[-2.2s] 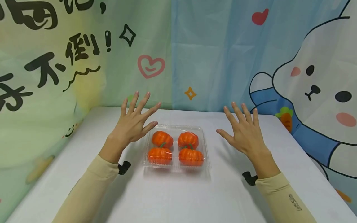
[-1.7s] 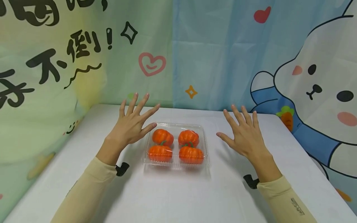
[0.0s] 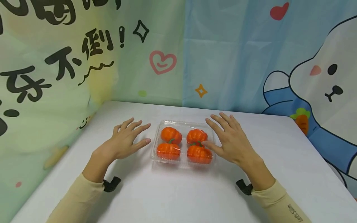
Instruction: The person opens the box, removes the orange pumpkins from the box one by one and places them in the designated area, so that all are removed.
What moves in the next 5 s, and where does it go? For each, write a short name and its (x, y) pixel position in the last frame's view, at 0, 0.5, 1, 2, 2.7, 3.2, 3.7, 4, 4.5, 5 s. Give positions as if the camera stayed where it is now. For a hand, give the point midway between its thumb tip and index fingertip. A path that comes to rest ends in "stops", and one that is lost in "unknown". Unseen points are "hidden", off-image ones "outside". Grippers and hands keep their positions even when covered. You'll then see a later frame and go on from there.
left hand: (155, 132) (155, 141) (152, 148) (153, 154) (153, 157) (155, 158) (155, 158) (154, 157) (156, 156) (155, 153)
right hand: (208, 131) (201, 134) (196, 136) (178, 145) (170, 153) (170, 157) (171, 157) (170, 153) (166, 151) (164, 148)

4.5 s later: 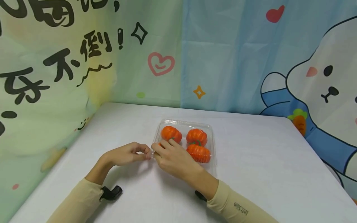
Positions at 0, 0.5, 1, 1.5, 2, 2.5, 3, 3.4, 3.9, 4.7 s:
right hand: (165, 151) (162, 148) (161, 147) (161, 144) (166, 150) (180, 150) (191, 151) (195, 150) (197, 150) (202, 130)

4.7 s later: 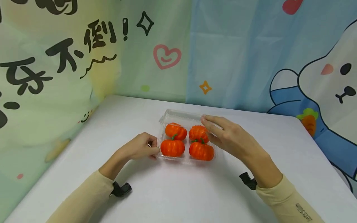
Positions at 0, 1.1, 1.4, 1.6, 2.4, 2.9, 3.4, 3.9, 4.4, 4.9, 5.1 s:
right hand: (209, 128) (225, 105) (225, 106) (223, 110) (217, 121) (214, 125) (213, 128) (208, 137) (206, 142) (206, 148) (205, 150)

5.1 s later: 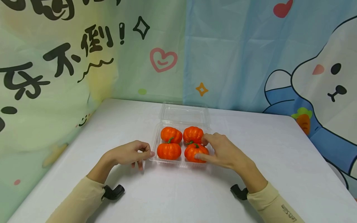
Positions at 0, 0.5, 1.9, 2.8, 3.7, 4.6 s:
small orange pumpkin: (196, 153) (196, 152) (213, 132) (227, 128) (236, 125) (234, 119)
right hand: (202, 150) (201, 151) (217, 134) (231, 130) (239, 125) (237, 118)

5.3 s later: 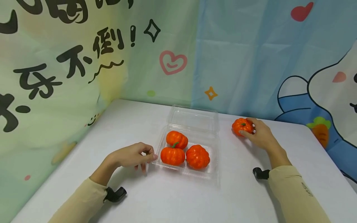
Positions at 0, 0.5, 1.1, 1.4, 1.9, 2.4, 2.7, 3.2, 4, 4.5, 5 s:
right hand: (246, 125) (247, 124) (249, 126) (246, 127) (238, 130) (227, 137) (219, 141) (210, 144) (199, 151) stops

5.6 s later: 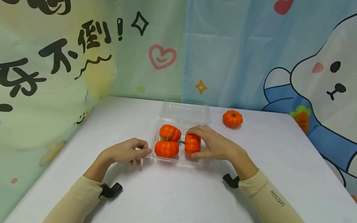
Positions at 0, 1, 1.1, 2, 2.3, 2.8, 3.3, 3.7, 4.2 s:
small orange pumpkin: (192, 144) (201, 132) (202, 131) (220, 127) (225, 128) (232, 129) (233, 129) (235, 131) (235, 132)
right hand: (194, 144) (203, 133) (204, 132) (222, 129) (227, 129) (233, 129) (235, 128) (238, 129) (238, 131)

